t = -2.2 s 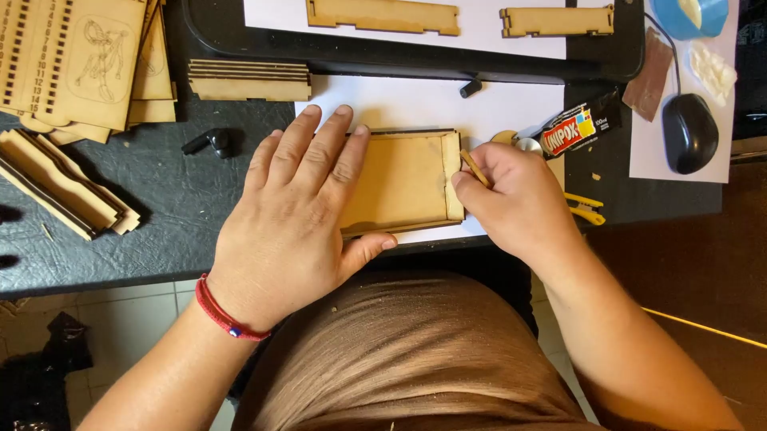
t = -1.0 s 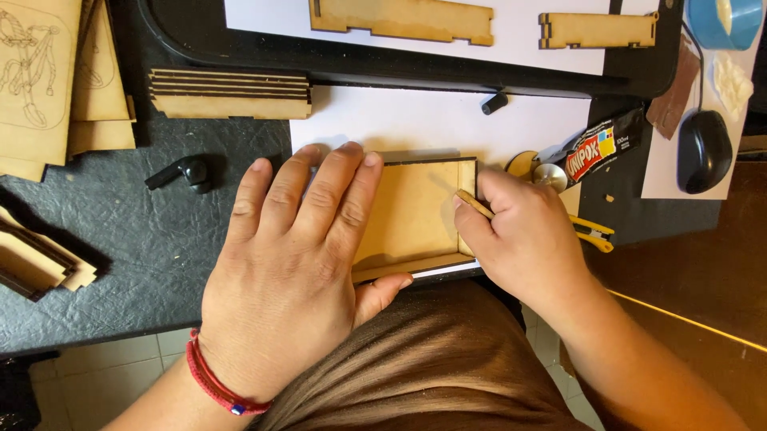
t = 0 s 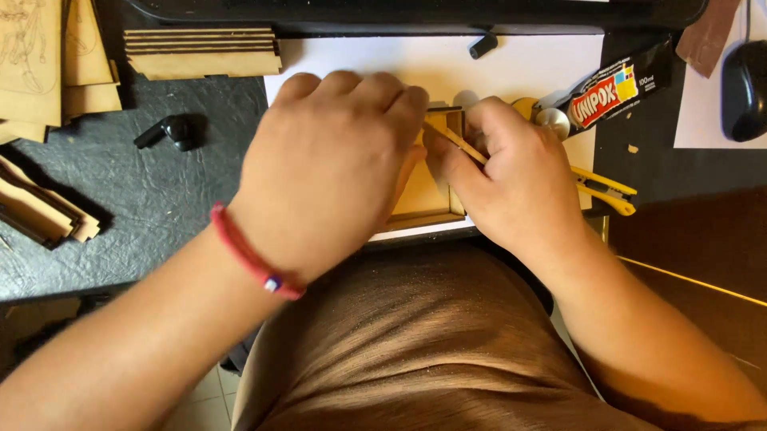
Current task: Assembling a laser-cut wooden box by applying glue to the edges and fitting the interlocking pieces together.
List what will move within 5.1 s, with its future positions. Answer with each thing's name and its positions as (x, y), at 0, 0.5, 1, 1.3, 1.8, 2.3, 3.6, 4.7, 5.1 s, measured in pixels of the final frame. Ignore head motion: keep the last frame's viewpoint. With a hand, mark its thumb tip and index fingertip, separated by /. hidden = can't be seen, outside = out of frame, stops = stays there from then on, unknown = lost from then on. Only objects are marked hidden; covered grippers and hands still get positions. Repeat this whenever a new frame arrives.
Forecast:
open wooden box: (401, 180) (402, 177) (398, 178) (401, 180) (404, 175) (400, 172) (465, 134) (549, 420) outside
thin wooden stick: (458, 141) (454, 143) (446, 148) (465, 137) (477, 156) (482, 155) (544, 303) (699, 375) outside
left hand: (419, 151)/(404, 126) (415, 114)/(390, 123) (408, 124)/(395, 131) (413, 125)/(400, 127) (417, 128)/(404, 122) (417, 118)/(397, 127) (475, 304)/(506, 221) (446, 334)/(477, 316) outside/(501, 396)
right hand: (435, 139)/(474, 147) (448, 148)/(473, 142) (443, 153)/(472, 150) (449, 136)/(474, 149) (452, 166)/(472, 160) (459, 157)/(471, 169) (449, 273)/(447, 243) (673, 382)/(546, 319) (628, 430)/(541, 378)

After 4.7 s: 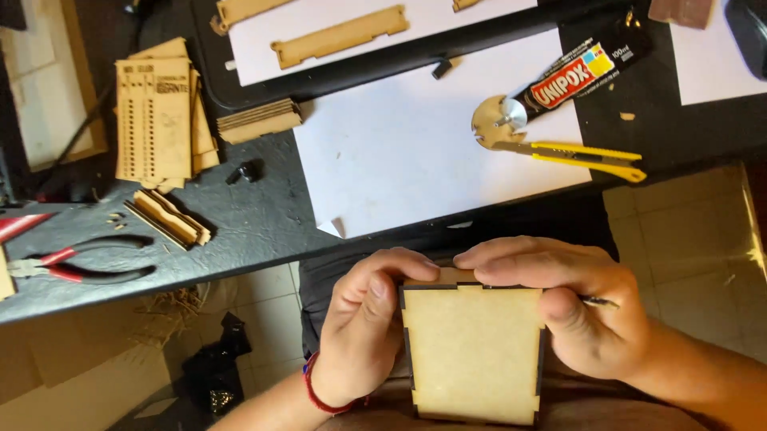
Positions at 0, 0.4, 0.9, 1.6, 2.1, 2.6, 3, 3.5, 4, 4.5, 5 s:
open wooden box: (472, 345) (471, 384) (472, 407) (467, 411) (474, 398) (496, 388) (520, 398) (524, 411) (545, 425) (528, 407) (520, 396)
thin wooden stick: (599, 300) (589, 358) (609, 395) (588, 407) (603, 379) (662, 377) (620, 364) (636, 361) (665, 388) (602, 353) (594, 347)
left hand: (380, 276)/(428, 275) (415, 357)/(429, 323) (436, 371)/(448, 343) (432, 380)/(451, 356) (422, 377)/(445, 321) (441, 418)/(488, 334) outside/(517, 343) outside/(510, 357) outside/(538, 363) outside/(527, 352) outside/(519, 344)
right hand: (553, 299)/(483, 272) (541, 352)/(481, 321) (539, 385)/(483, 348) (514, 383)/(477, 347) (531, 372)/(489, 325) (545, 352)/(543, 333) (561, 347)/(507, 296) (586, 359)/(511, 318) (625, 385)/(532, 336) (537, 369)/(527, 329) (536, 353)/(518, 317)

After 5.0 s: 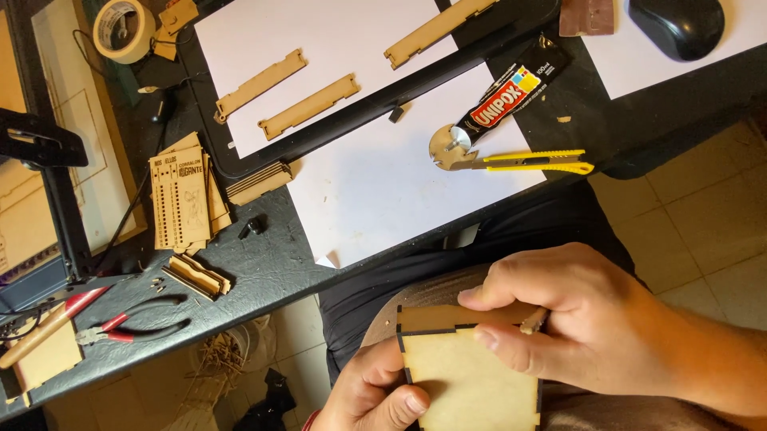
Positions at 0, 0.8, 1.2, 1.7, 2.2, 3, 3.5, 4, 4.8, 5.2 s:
open wooden box: (470, 371) (471, 385) (459, 392) (453, 384) (447, 378) (447, 370) (442, 374) (447, 383) (453, 374) (453, 360)
thin wooden stick: (533, 321) (567, 376) (535, 361) (512, 360) (549, 339) (528, 342) (532, 355) (527, 370) (529, 360) (526, 340)
left hand: (417, 395)/(469, 328) (419, 405)/(396, 286) (374, 357)/(414, 331) (383, 353)/(415, 333) (364, 367)/(398, 337) (368, 343)/(400, 314) (394, 360)/(399, 328) (397, 367)/(425, 337) (404, 345)/(430, 320) (423, 372)/(396, 271)
right hand: (480, 332)/(472, 307) (498, 377)/(453, 320) (482, 368)/(437, 328) (478, 354)/(439, 323) (527, 354)/(484, 288) (488, 337)/(464, 296) (485, 340)/(463, 304) (485, 354)/(450, 324) (488, 338)/(456, 310) (492, 323)/(463, 290)

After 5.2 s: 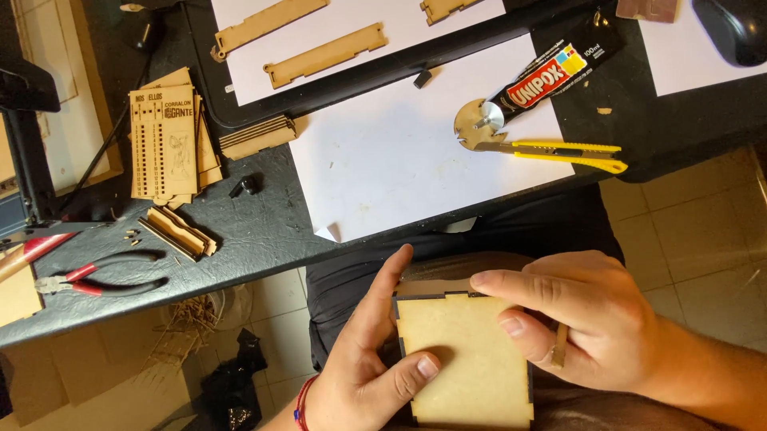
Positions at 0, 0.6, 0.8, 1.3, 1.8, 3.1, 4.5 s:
open wooden box: (464, 353) (467, 355) (467, 361) (408, 276) (363, 173) (351, 175) (351, 175)
thin wooden stick: (560, 344) (583, 353) (605, 376) (597, 308) (499, 233) (439, 186) (439, 186)
engraved wooden lid panel: (163, 141) (163, 141) (163, 141) (163, 141) (163, 141) (109, 145) (376, 183)
left hand: (432, 363)/(406, 251) (419, 384)/(459, 305) (416, 402)/(464, 305) (428, 349)/(447, 332) (376, 220)/(399, 193) (183, 224)/(97, 182) (316, 245)/(296, 210)
right hand: (510, 318)/(480, 279) (524, 327)/(489, 282) (536, 336)/(519, 282) (558, 309)/(523, 229) (481, 243)/(471, 187) (451, 251)/(435, 214) (423, 187)/(379, 197)

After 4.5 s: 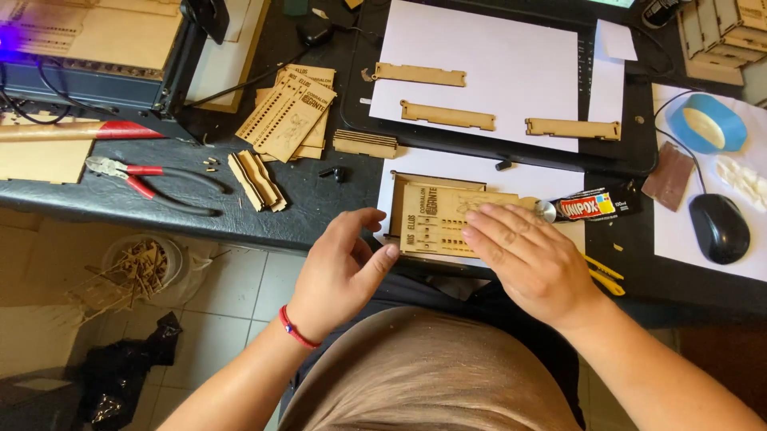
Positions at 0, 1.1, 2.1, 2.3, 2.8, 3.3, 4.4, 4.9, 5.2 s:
engraved wooden lid panel: (461, 223) (433, 207) (434, 207) (436, 208) stops
left hand: (393, 246)/(380, 214) (379, 236)/(381, 235) (377, 237)/(381, 235) (379, 235)/(382, 235) (380, 237)/(381, 237) stops
right hand: (489, 242)/(461, 233) (459, 226)/(435, 214) (460, 229)/(435, 214) (456, 230)/(432, 217) (445, 241)/(429, 228) (441, 237)/(428, 226) stops

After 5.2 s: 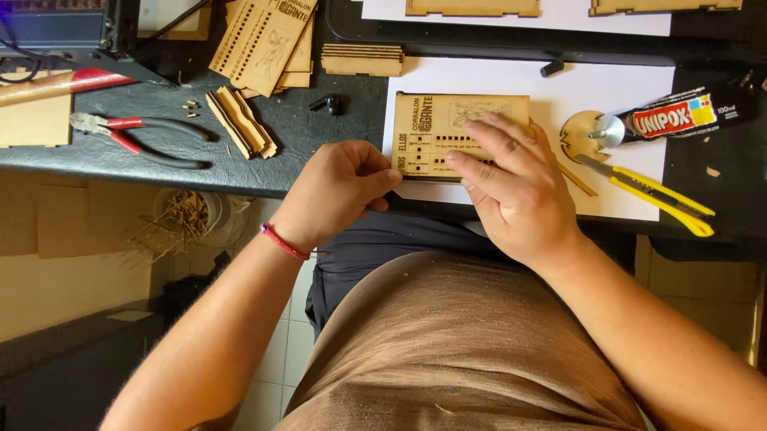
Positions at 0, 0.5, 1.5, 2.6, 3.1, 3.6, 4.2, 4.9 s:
left hand: (393, 180)/(394, 181) (382, 169)/(389, 179) (385, 166)/(383, 183) (394, 165)/(389, 187) (392, 149)/(379, 109) (418, 202)/(402, 81) (419, 193)/(400, 84) (414, 198)/(403, 97)
right hand: (463, 172)/(444, 157) (459, 172)/(448, 153) (458, 167)/(445, 153) (455, 163)/(449, 141) (474, 158)/(454, 149) (472, 159)/(456, 154) (476, 159)/(458, 157) (478, 177)/(463, 165)

